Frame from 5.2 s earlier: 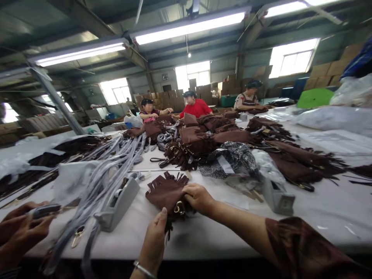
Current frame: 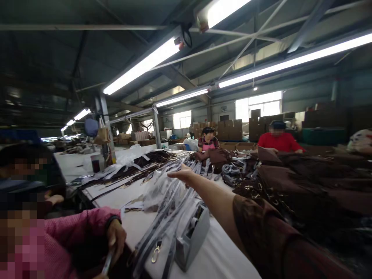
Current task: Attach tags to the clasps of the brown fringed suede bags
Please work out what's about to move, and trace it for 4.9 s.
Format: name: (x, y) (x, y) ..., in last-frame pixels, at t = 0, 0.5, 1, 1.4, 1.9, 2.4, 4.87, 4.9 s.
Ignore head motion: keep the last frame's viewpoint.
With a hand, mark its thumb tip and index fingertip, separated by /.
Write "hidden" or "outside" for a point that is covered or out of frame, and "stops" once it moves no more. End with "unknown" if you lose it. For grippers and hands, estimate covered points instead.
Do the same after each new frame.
brown fringed suede bag: hidden hidden (298, 258) (304, 273) (288, 270) (295, 276) (290, 274) (291, 274)

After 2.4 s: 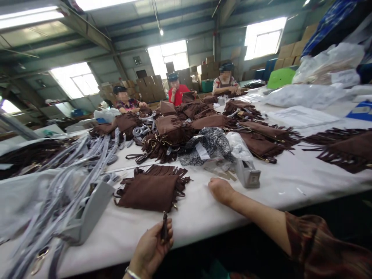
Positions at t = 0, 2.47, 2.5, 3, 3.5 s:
small clear plastic sleeve: hidden (203, 171) (199, 179) (171, 215) hidden
left hand: (167, 222)/(170, 220) (165, 218)/(169, 220) (165, 218)/(170, 220) (171, 224)/(168, 227) unknown
right hand: (214, 188)/(212, 190) (201, 174)/(203, 179) (197, 181)/(199, 186) (171, 214)/(172, 216) (156, 278)/outside

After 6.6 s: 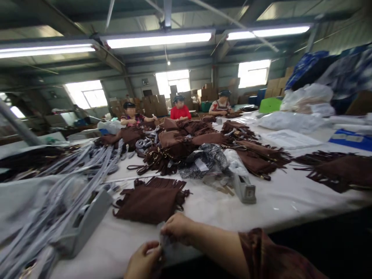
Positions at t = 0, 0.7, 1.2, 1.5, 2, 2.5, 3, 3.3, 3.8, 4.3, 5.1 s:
small clear plastic sleeve: hidden (173, 246) (175, 260) (176, 260) (176, 261) (172, 257) (177, 261) (179, 264) (177, 254) (176, 253) (171, 251)

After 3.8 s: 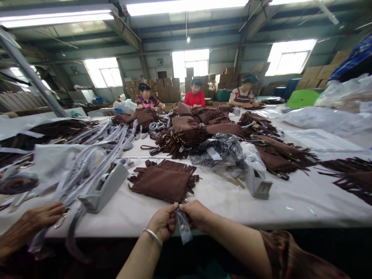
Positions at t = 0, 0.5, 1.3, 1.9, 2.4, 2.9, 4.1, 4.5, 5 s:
small clear plastic sleeve: (184, 226) (183, 225) (178, 223) (177, 218) (170, 209) (176, 205) (172, 204) (172, 215) (174, 216)
left hand: (177, 204)/(174, 211) (177, 203)/(174, 213) (177, 212)/(174, 218) (178, 212)/(176, 216) (168, 213)/(167, 212) (175, 206)/(175, 211) (175, 203)/(173, 201) (173, 215)/(174, 209) (172, 218)/(173, 211)
right hand: (179, 208)/(179, 213) (178, 209)/(179, 214) (178, 212)/(180, 217) (178, 215)/(178, 218) (183, 205)/(180, 208) (187, 204)/(181, 204) (185, 197)/(181, 195) (179, 202)/(176, 205) (177, 210)/(175, 211)

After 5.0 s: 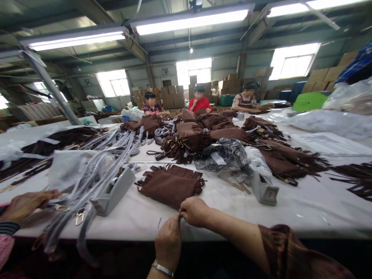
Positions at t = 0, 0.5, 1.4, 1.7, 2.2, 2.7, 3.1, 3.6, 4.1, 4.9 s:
left hand: (178, 222)/(179, 215) (183, 213)/(185, 222) (179, 220)/(183, 225) (179, 220)/(183, 228) (180, 214)/(182, 222) (183, 219)/(184, 220) (181, 215)/(181, 217) (178, 218)/(181, 220) (183, 217)/(184, 223) (182, 208)/(183, 219)
right hand: (182, 214)/(181, 215) (184, 208)/(182, 211) (184, 211)/(181, 214) (182, 208)/(180, 206) (186, 208)/(181, 204) (181, 208)/(181, 210) (178, 215)/(181, 215) (180, 217)/(182, 218) (181, 215)/(178, 217) (181, 206)/(182, 206)

